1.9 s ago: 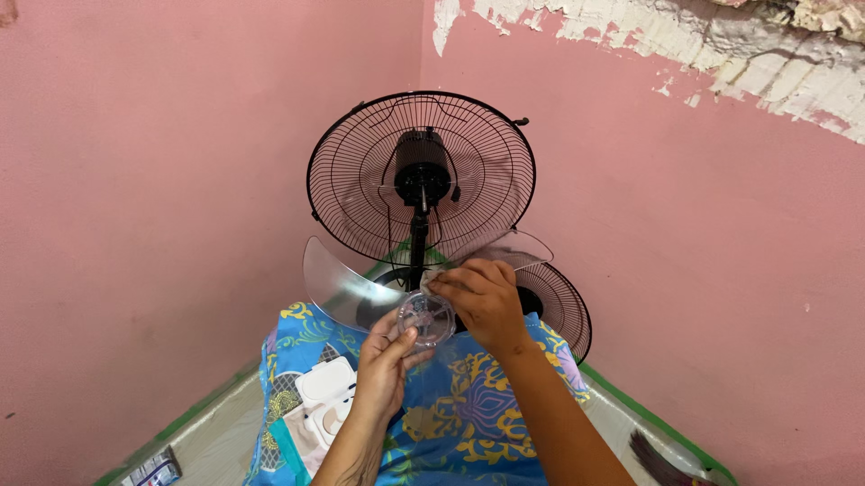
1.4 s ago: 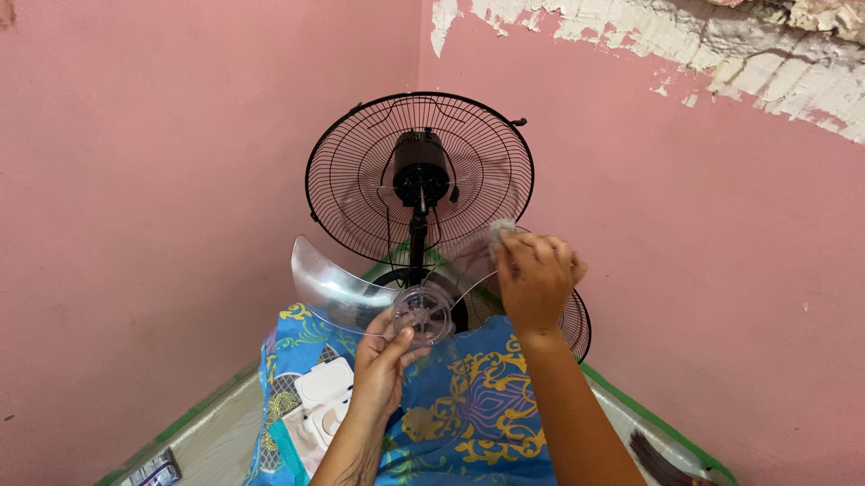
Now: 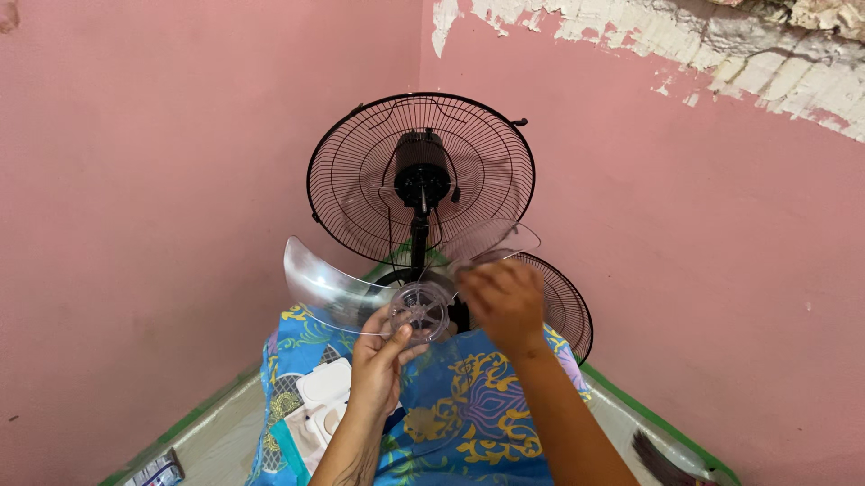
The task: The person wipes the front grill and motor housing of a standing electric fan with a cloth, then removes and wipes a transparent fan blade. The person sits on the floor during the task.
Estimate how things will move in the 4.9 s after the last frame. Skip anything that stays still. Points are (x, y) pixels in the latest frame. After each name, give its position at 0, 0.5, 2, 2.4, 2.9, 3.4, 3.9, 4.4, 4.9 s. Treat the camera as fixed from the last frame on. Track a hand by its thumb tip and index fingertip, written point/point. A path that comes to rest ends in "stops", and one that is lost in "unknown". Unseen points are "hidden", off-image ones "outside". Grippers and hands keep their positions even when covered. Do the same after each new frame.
crumpled white wipe: (464, 273) (538, 244) (523, 240) (518, 230) (444, 248) (460, 239) (530, 238) (472, 236) (432, 266)
right hand: (464, 288)/(467, 275) (535, 254)/(539, 247) (518, 249)/(525, 244) (511, 240)/(519, 232) (443, 266)/(446, 254) (463, 254)/(466, 240) (525, 248)/(530, 240) (471, 254)/(473, 242) (445, 284)/(437, 270)

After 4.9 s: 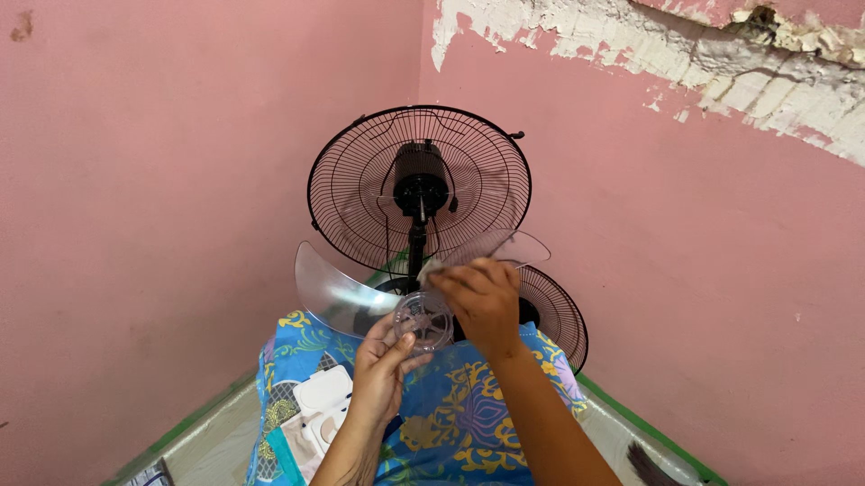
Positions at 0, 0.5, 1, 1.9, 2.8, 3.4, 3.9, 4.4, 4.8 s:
crumpled white wipe: (431, 271) (515, 232) (491, 235) (484, 237) (489, 240) (430, 276) (505, 234) (542, 245) (505, 233)
right hand: (444, 289)/(436, 275) (514, 238)/(518, 229) (485, 249)/(491, 241) (484, 253)/(485, 240) (486, 256)/(492, 245) (439, 295)/(432, 281) (503, 245)/(508, 236) (538, 253)/(541, 244) (501, 244)/(506, 234)

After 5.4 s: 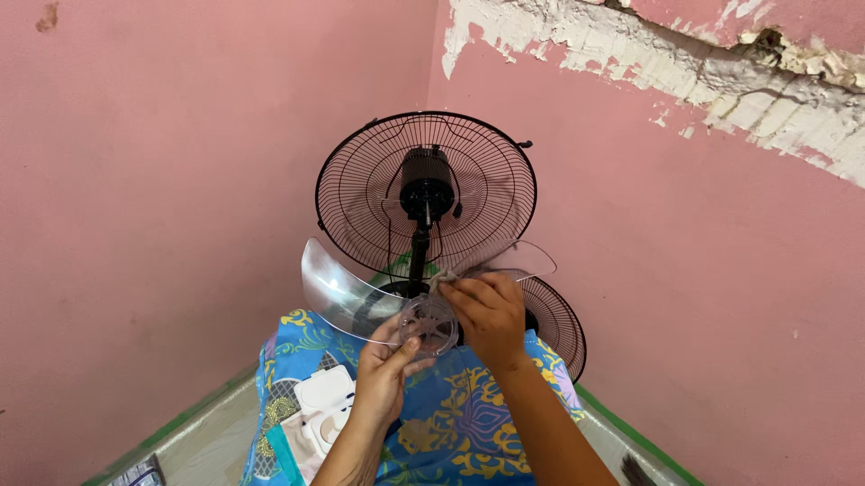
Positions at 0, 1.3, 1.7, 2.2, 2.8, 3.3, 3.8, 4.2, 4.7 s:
crumpled white wipe: (443, 281) (543, 267) (497, 275) (465, 301) (532, 263) (544, 265) (492, 285) (466, 300) (477, 296)
right hand: (449, 297)/(444, 282) (536, 277)/(542, 270) (493, 287)/(499, 277) (468, 312)/(467, 299) (539, 270)/(541, 268) (550, 272)/(553, 270) (495, 293)/(495, 290) (470, 311)/(467, 302) (482, 309)/(480, 301)

